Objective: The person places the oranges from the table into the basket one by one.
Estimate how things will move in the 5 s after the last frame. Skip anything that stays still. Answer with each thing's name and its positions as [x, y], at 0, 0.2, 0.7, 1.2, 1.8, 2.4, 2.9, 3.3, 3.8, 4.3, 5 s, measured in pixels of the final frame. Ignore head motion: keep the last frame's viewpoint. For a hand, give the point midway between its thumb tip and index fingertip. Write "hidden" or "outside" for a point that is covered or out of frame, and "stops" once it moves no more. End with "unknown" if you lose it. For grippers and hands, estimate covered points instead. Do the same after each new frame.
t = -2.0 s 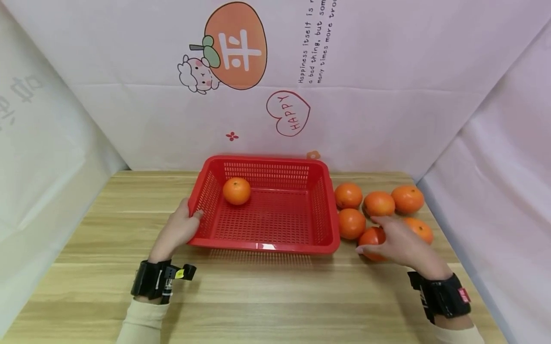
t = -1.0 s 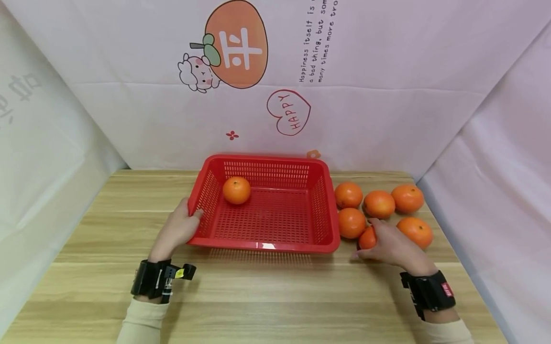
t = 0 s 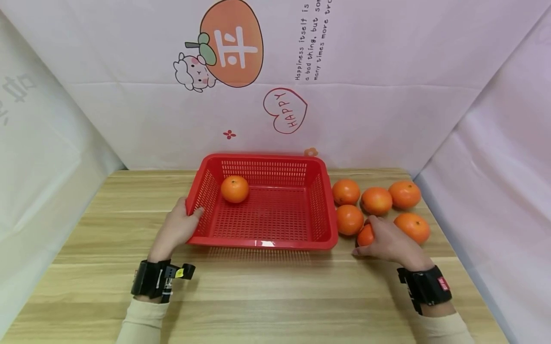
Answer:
orange: [370, 237] [374, 235] [377, 235] [377, 234] [372, 224] [364, 210] [345, 197] [332, 190] [310, 189] [297, 190] [279, 195]
right hand: [361, 243] [366, 241] [370, 239] [370, 239] [365, 234] [361, 217] [339, 203] [323, 195] [304, 194] [291, 192] [273, 197]

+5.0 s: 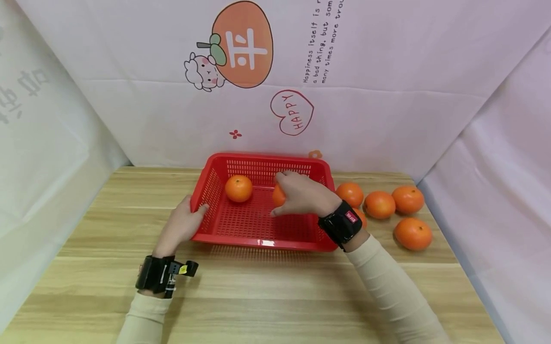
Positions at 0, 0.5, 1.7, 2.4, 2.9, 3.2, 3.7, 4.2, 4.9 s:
orange: [284, 196] [266, 200] [238, 215] [231, 218] [224, 223] stops
right hand: [278, 197] [259, 204] [234, 221] [229, 221] [229, 218] [239, 211] [258, 207] [280, 205] [309, 199]

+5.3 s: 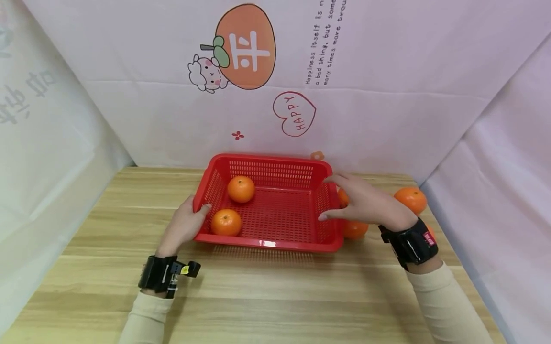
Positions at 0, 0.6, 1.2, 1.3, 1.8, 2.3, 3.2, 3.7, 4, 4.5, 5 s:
right hand: [326, 200] [350, 203] [367, 209] [371, 211] [389, 216] [398, 220] [405, 226] [401, 233] [404, 234] [404, 235] [406, 227]

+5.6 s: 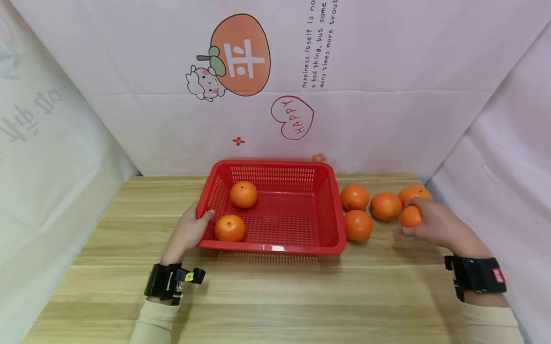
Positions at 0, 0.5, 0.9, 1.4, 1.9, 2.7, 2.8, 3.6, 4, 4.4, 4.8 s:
orange: [413, 218] [408, 214] [394, 208] [382, 205] [369, 203] [358, 201] [354, 201] [347, 196] [344, 194] [337, 192] [327, 189]
right hand: [402, 220] [392, 218] [385, 216] [376, 212] [362, 205] [346, 202] [345, 203] [336, 199] [332, 196] [327, 195] [318, 193]

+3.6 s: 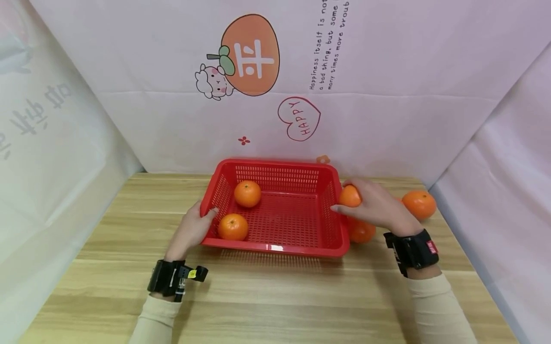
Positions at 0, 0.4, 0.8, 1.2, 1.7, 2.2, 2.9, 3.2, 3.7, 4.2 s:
orange: [352, 198] [349, 196] [343, 193] [333, 191] [321, 188] [310, 188] [295, 187] [287, 189] [276, 193] [269, 194]
right hand: [341, 201] [337, 198] [331, 197] [323, 194] [312, 193] [302, 194] [287, 190] [280, 194] [270, 199] [264, 197]

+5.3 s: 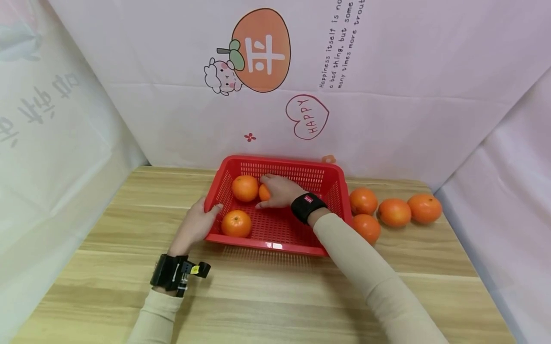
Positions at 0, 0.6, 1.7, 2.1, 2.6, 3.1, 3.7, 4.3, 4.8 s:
right hand: [262, 195] [262, 195] [264, 190] [271, 185] [290, 184] [314, 186] [341, 192] [381, 194] [403, 193]

